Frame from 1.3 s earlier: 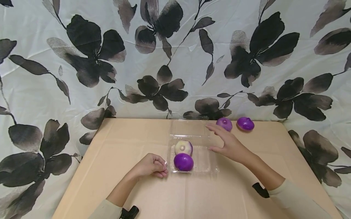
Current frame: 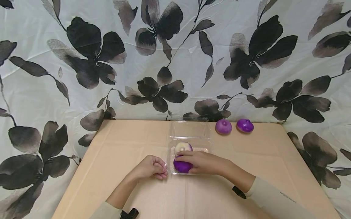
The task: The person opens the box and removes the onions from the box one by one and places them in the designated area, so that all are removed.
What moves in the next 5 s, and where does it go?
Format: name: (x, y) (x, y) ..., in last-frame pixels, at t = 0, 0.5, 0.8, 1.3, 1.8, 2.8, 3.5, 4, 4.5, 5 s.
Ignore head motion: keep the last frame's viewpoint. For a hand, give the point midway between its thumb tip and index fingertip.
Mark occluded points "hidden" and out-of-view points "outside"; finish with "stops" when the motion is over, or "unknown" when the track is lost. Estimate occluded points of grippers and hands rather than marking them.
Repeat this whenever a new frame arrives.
dark purple onion: (183, 164) (183, 165) (183, 164) (188, 158) (198, 147) (226, 134) (229, 140) (229, 143) stops
right hand: (181, 168) (180, 169) (180, 168) (186, 161) (197, 149) (227, 134) (230, 140) stops

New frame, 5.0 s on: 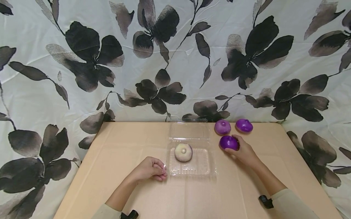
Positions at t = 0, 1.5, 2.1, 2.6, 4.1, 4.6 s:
right hand: (230, 142) (231, 140) (231, 132) (210, 134) (181, 151) (180, 158)

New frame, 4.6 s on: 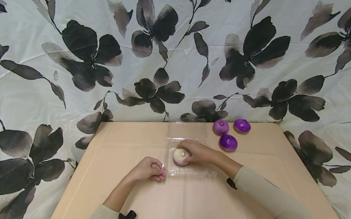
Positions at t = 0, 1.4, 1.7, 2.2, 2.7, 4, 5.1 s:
white onion: (182, 156) (180, 157) (182, 157) (188, 149) (200, 142) (242, 126) (248, 137)
right hand: (179, 157) (176, 158) (177, 156) (184, 149) (198, 141) (242, 124) (249, 134)

